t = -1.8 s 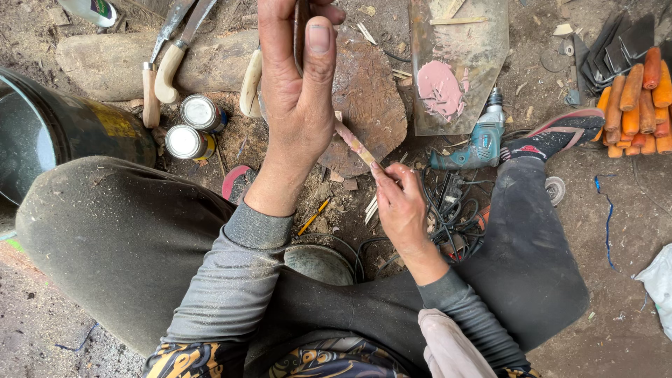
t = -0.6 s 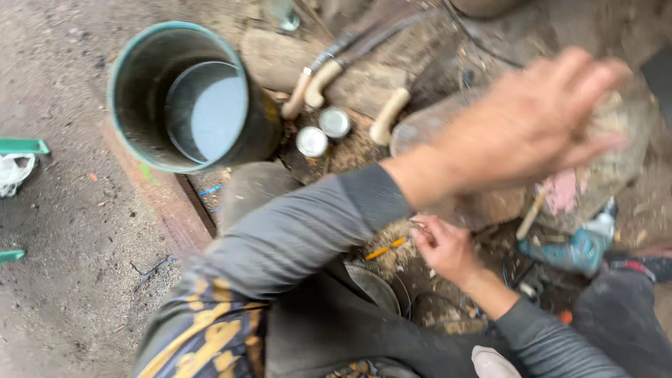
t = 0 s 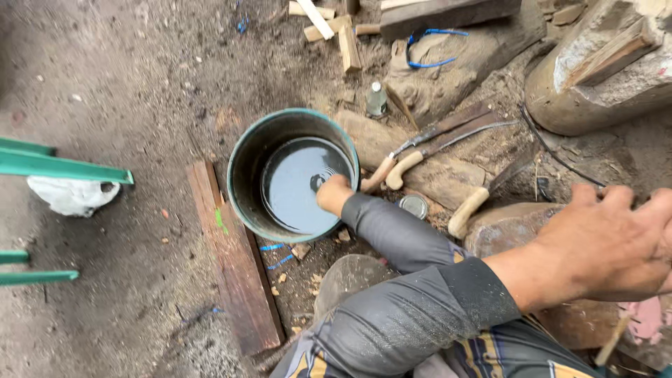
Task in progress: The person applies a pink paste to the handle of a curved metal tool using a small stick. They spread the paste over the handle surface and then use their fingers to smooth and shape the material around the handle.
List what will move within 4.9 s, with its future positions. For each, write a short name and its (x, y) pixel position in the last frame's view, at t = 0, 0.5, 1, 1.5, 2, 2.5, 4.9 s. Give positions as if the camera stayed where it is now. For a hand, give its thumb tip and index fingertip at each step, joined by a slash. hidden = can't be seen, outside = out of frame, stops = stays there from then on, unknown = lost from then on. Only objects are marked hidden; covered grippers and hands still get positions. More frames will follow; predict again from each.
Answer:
curved metal blade with pale wooden handle: hidden hidden outside (629, 293) (620, 288) (616, 288) (601, 272)
left hand: outside/(661, 230) outside outside outside outside outside outside
right hand: (308, 186)/(310, 188) (439, 338)/(437, 290) (553, 309)/(581, 288) (552, 306)/(593, 285) (555, 304)/(570, 287) (545, 302)/(580, 282) (534, 281)/(547, 266)

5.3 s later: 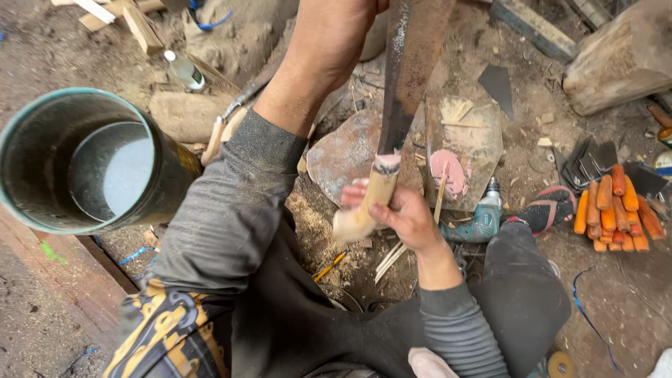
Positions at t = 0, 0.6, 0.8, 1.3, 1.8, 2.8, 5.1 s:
curved metal blade with pale wooden handle: (392, 142) (400, 124) (387, 112) (339, 89) (347, 108) (358, 104) hidden
left hand: outside outside/(419, 13) outside/(389, 3) outside outside/(322, 2) outside/(329, 17) unknown
right hand: (373, 208)/(359, 182) (423, 201)/(359, 195) (434, 206)/(374, 189) (434, 315)/(464, 237) (436, 262)/(441, 222) (436, 267)/(474, 236) (409, 207)/(406, 179)

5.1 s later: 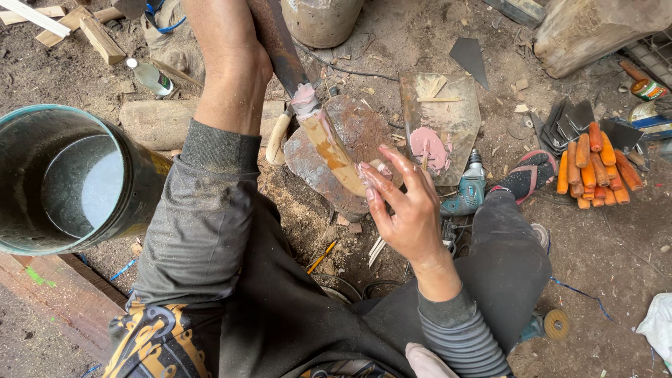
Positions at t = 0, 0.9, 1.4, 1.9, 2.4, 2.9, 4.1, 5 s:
curved metal blade with pale wooden handle: hidden (298, 95) (296, 93) (300, 93) (289, 77) (285, 76) (274, 77) (275, 91)
right hand: (373, 192)/(366, 164) (363, 211)/(368, 180) (384, 212)/(382, 198) (388, 184)/(335, 188) (372, 164)/(305, 174) (377, 161)/(288, 171) (340, 138)/(277, 167) (336, 154)/(283, 184)

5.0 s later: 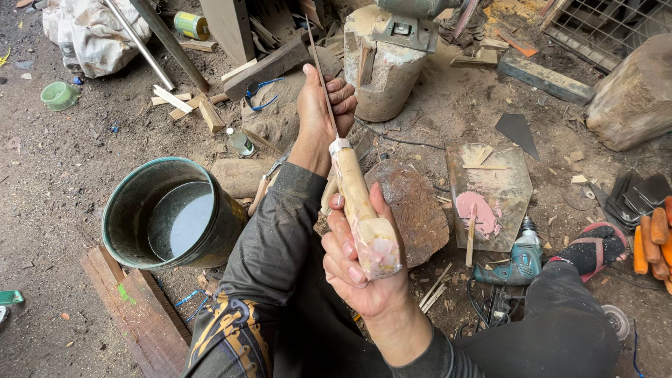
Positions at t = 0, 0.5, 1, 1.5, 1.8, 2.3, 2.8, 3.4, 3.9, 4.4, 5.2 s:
curved metal blade with pale wooden handle: (338, 143) (342, 128) (343, 139) (336, 128) (333, 124) (350, 158) (365, 185) (362, 196) (357, 198) (375, 152) (393, 142)
left hand: (305, 64)/(326, 81) (303, 60)/(329, 78) (310, 64)/(336, 72) (306, 80)/(322, 88) (301, 80)/(319, 87) (301, 46)/(328, 74) (314, 40)/(350, 100) (315, 44)/(353, 88) (322, 45)/(351, 97) (362, 74)/(382, 98) (367, 86)/(390, 101)
right hand: (380, 187)/(337, 204) (391, 165)/(344, 192) (358, 204)/(344, 192) (420, 203)/(381, 189) (426, 207)/(384, 192) (351, 212)/(355, 183) (348, 235)/(360, 209) (373, 247)/(354, 234) (367, 249)/(350, 236) (406, 200)/(371, 209) (452, 180)/(393, 192)

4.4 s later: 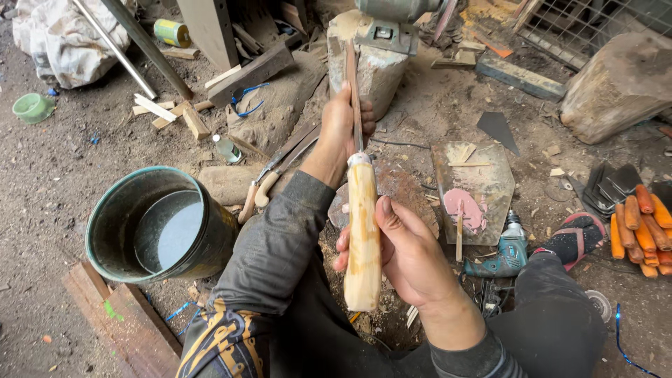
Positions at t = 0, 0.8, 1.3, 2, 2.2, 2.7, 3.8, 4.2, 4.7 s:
curved metal blade with pale wooden handle: (359, 155) (376, 146) (377, 139) (359, 143) (310, 168) (42, 249) (355, 176) (388, 171) (390, 178)
left hand: (342, 79)/(364, 103) (348, 92)/(372, 105) (348, 93)/(371, 102) (327, 73)/(353, 85) (259, 52)/(288, 72) outside (359, 142)/(347, 132) (400, 165)/(394, 152) (409, 159)/(400, 148)
right hand: (391, 201)/(357, 212) (433, 180)/(377, 194) (439, 171)/(373, 186) (407, 191)/(363, 204) (342, 220)/(323, 218) (218, 226)/(210, 213) (373, 283)/(379, 278) (392, 262)/(404, 271) (395, 238)/(401, 208)

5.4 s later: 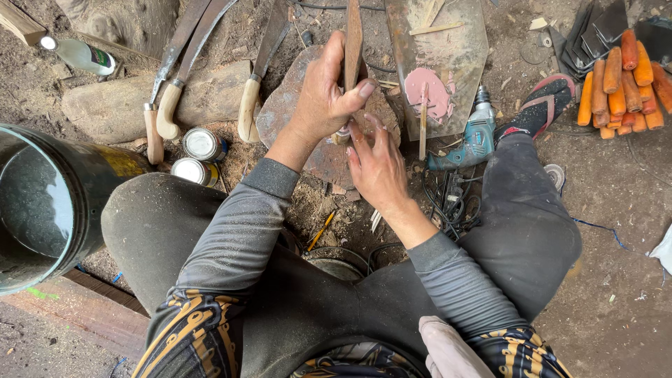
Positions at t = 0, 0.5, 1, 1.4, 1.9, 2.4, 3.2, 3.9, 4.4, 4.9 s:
curved metal blade with pale wooden handle: (352, 73) (357, 72) (356, 75) (364, 72) (366, 71) (370, 71) (375, 70) (313, 121) (332, 108) (348, 97)
left hand: (374, 87)/(357, 53) (376, 96)/(359, 60) (377, 89)/(355, 49) (386, 90)/(358, 44) (387, 91)/(359, 47) (390, 94)/(362, 50) (393, 96)/(365, 58) outside/(273, 3) outside/(319, 28) outside/(325, 16)
right hand: (349, 152)/(353, 116) (348, 144)/(356, 118) (355, 155)/(359, 122) (341, 161)/(337, 135) (345, 158)/(343, 131) (345, 157)/(346, 131) (342, 152)/(352, 125) (344, 172)/(325, 156) (389, 189)/(342, 194) (462, 196)/(358, 205)

